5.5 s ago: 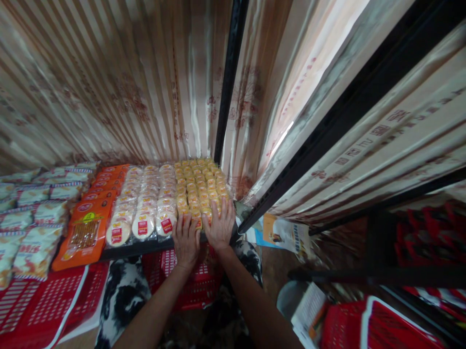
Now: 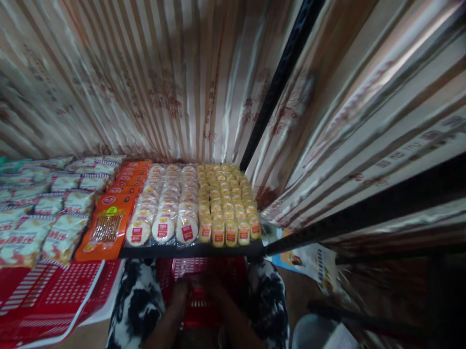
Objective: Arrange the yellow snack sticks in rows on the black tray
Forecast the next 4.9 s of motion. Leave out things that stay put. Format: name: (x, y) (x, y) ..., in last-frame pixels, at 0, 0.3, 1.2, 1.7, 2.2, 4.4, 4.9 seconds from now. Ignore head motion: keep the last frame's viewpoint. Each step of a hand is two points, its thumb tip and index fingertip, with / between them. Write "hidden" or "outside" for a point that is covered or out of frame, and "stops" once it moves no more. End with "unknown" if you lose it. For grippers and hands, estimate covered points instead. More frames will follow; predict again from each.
yellow wrapped snack stick with red label: hidden hidden (198, 291) (196, 292) (198, 298) (199, 285) (203, 282)

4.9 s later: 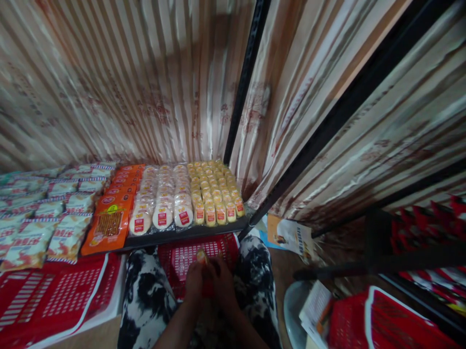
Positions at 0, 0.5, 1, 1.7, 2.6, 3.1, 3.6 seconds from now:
yellow wrapped snack stick with red label: (202, 258) (206, 258) (211, 259) (211, 251) (200, 228) (199, 223) (200, 221)
left hand: (203, 261)/(203, 264) (208, 264)/(205, 261) (209, 266)/(208, 259) (209, 261)/(206, 251) (197, 233)/(194, 225) (197, 233)/(193, 221) (198, 231)/(197, 223)
right hand: (210, 264)/(208, 262) (215, 263)/(212, 263) (220, 265)/(216, 264) (219, 260)/(215, 256) (207, 240)/(204, 228) stops

